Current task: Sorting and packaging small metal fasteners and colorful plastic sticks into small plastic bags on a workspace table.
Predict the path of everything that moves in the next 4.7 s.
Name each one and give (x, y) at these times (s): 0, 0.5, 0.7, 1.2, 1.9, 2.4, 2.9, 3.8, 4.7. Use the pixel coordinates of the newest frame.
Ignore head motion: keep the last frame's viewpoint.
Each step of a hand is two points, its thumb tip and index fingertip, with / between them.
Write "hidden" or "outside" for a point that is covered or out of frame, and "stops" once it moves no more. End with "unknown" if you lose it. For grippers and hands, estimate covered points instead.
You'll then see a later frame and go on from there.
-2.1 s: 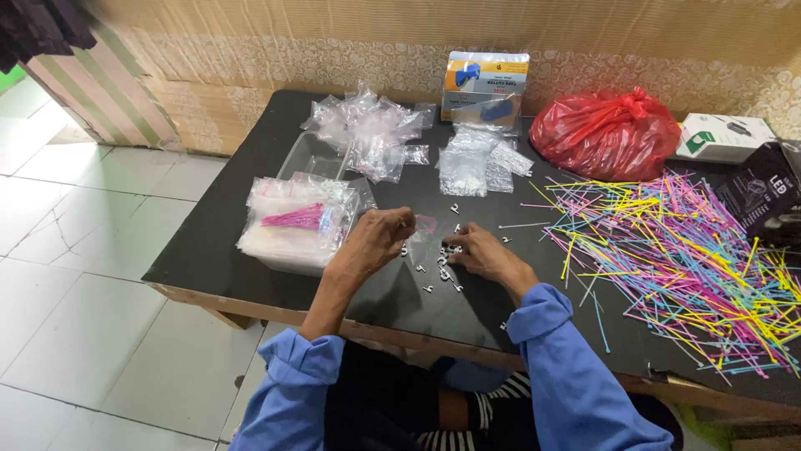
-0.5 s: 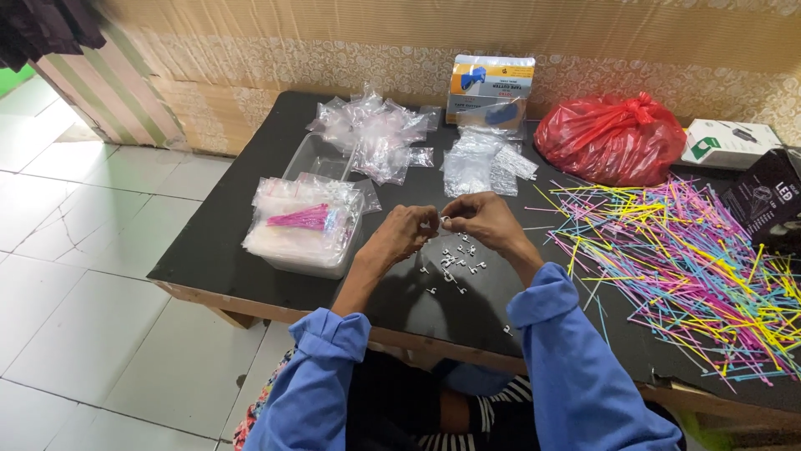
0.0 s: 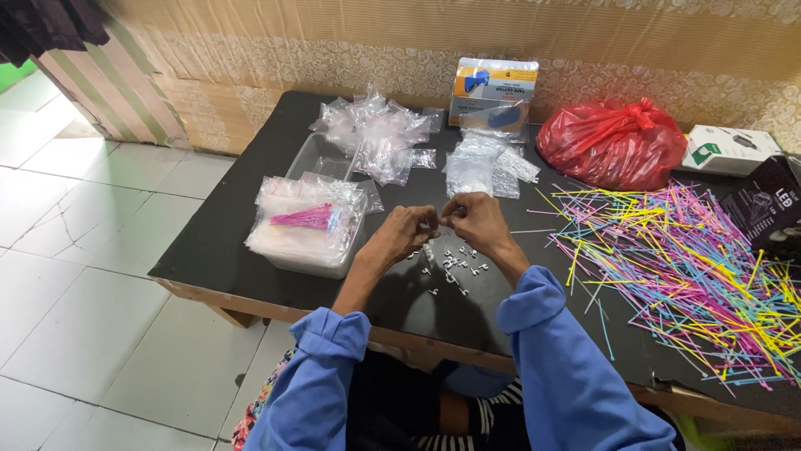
small clear zip bag for white clips: (434, 238) (437, 241) (434, 239) (402, 218) (421, 235) (430, 237) (433, 236) (419, 231) (435, 237)
left hand: (435, 234)/(435, 230) (438, 234)/(436, 231) (434, 232)/(433, 228) (399, 216)/(397, 214) (422, 233)/(419, 231) (431, 233)/(432, 229) (432, 234)/(434, 230) (417, 229)/(414, 226) (435, 233)/(433, 228)
right hand: (443, 222)/(440, 216) (441, 214)/(442, 215) (443, 210)/(441, 211) (404, 245)/(397, 224) (458, 247)/(450, 241) (441, 219)/(438, 206) (443, 219)/(441, 206) (459, 234)/(455, 232) (482, 238)/(481, 228)

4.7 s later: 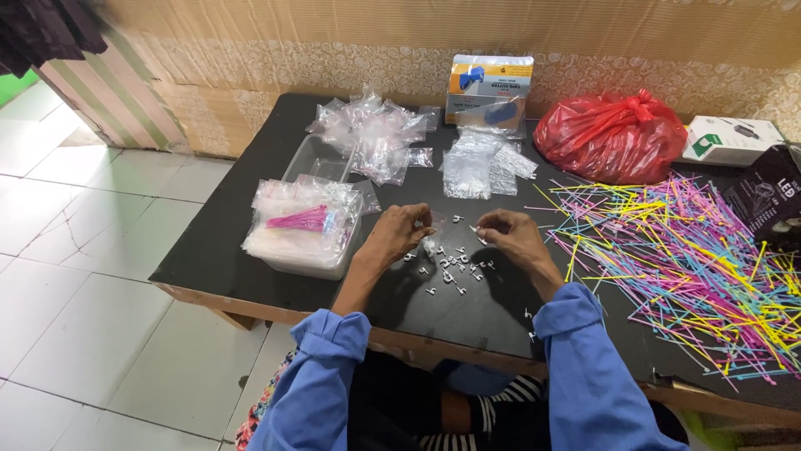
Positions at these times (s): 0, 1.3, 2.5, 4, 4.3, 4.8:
right hand: (478, 235)/(478, 226) (461, 229)/(454, 229) (471, 241)/(462, 239) (449, 264)/(446, 253) (478, 265)/(470, 258) (461, 224)/(461, 210)

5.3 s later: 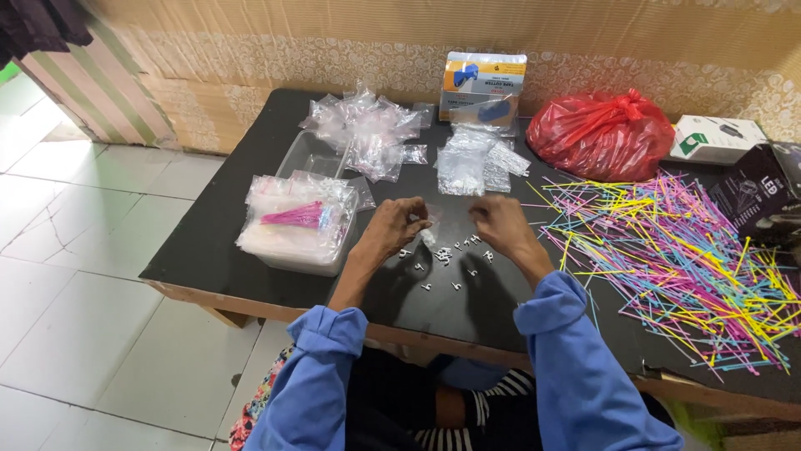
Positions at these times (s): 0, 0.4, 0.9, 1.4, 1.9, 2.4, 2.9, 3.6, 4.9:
small clear zip bag for white clips: (429, 227) (419, 226) (428, 230) (439, 231) (440, 229) (437, 226) (435, 227) (441, 229) (452, 209)
left hand: (429, 225)/(427, 220) (416, 223)/(415, 219) (428, 225)/(425, 221) (438, 227)/(437, 223) (439, 224)/(439, 220) (438, 222)/(434, 218) (435, 225)/(431, 221) (441, 226)/(440, 223) (449, 229)/(445, 222)
right hand: (471, 216)/(467, 212) (443, 256)/(440, 250) (476, 235)/(471, 226) (445, 217)/(440, 204) (452, 209)/(444, 195) (470, 232)/(466, 223) (473, 264)/(470, 255) (457, 211)/(454, 199) (454, 224)/(459, 195)

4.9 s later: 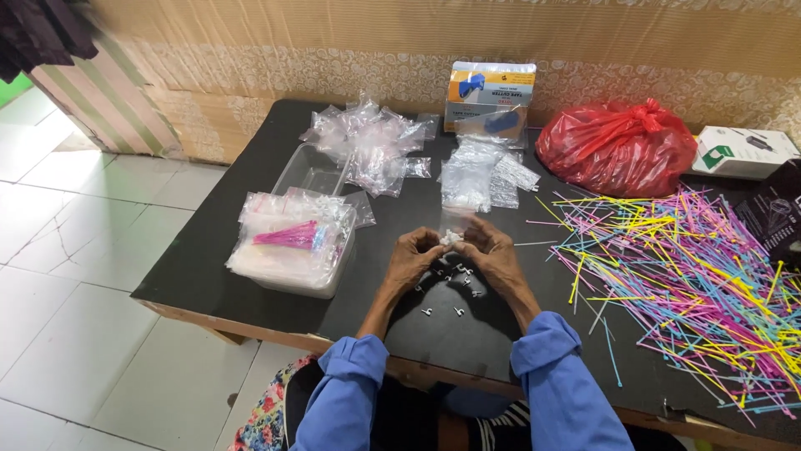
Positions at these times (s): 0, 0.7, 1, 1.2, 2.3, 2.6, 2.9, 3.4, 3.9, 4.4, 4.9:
small clear zip bag for white clips: (453, 229) (453, 228) (445, 225) (443, 229) (438, 228) (364, 211) (285, 205) (279, 208) (282, 211) (281, 211) (324, 212)
left hand: (450, 249)/(446, 242) (452, 249)/(443, 239) (450, 246)/(442, 240) (454, 246)/(441, 248) (442, 239)/(435, 234) (352, 211)/(340, 198) (269, 210)/(250, 201) (263, 210)/(244, 204) (261, 207)/(246, 205) (256, 206)/(232, 197) (343, 205)/(333, 194)
right hand: (455, 245)/(460, 215) (452, 247)/(459, 220) (454, 245)/(461, 221) (457, 246)/(460, 226) (448, 251)/(451, 231) (379, 224)/(384, 193) (298, 205)/(312, 181) (299, 215)/(294, 211) (302, 220)/(297, 212) (306, 216)/(306, 204) (372, 212)/(375, 205)

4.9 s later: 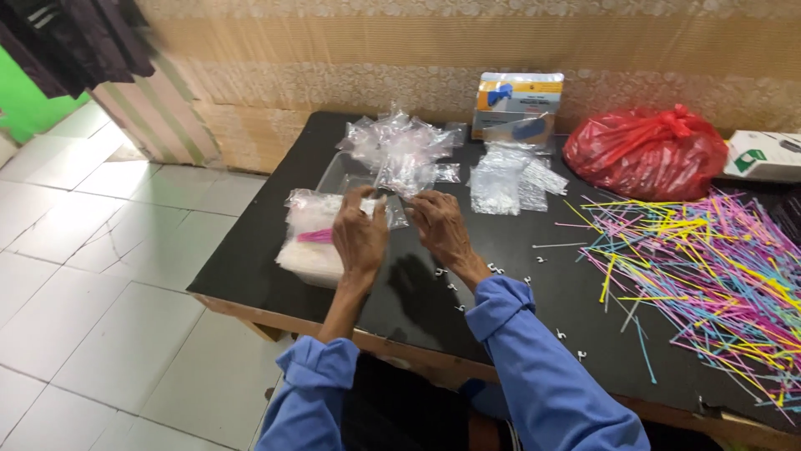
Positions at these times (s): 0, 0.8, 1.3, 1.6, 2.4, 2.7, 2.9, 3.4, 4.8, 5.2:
long empty clear plastic bag: hidden (497, 190) (493, 193) (476, 191) (490, 192) (489, 194) (493, 195) (490, 197) (506, 213) (534, 233)
left hand: (383, 201)/(374, 191) (479, 232)/(480, 209) (485, 222)/(481, 217) (472, 233)/(473, 218) (485, 217)/(488, 219) (476, 212)/(477, 211) (483, 212)/(481, 208) (483, 215)/(483, 212) (496, 210)/(493, 216) (527, 225)/(520, 230)
right hand: (407, 210)/(410, 204) (501, 218)/(516, 193) (503, 221)/(502, 222) (496, 212)/(499, 192) (495, 208)/(493, 210) (497, 208)/(498, 211) (504, 213)/(504, 204) (507, 209)/(512, 203) (533, 218)/(523, 205) (542, 246)/(535, 244)

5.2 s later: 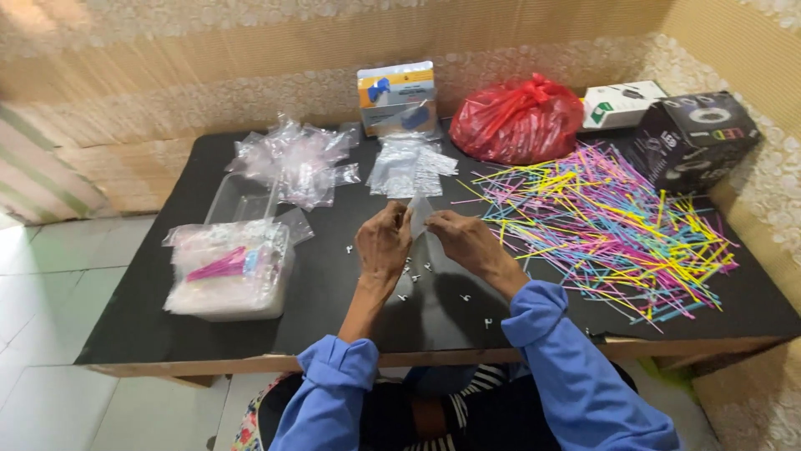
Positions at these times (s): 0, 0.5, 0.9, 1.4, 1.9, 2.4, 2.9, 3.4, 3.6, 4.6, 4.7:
long empty clear plastic bag: (418, 215) (451, 228) (464, 230) stops
few thin colored plastic sticks: hidden hidden hidden (562, 226) (580, 235) (555, 236) (560, 226) (565, 222) (559, 222) (502, 232) (506, 231)
left hand: (409, 210)/(404, 216) (438, 224)/(435, 232) (453, 226)/(448, 231) (458, 225)/(452, 231) (458, 227)/(453, 232) (458, 228)/(454, 232) stops
right hand: (430, 225)/(424, 225) (520, 250)/(507, 234) (566, 249)/(556, 244) (567, 235)/(560, 231) (587, 237)/(579, 238) (556, 242)/(554, 239) (562, 230)/(561, 224) (566, 225)/(562, 217) (559, 228)/(559, 219) (507, 236)/(503, 237) (509, 236)/(505, 237)

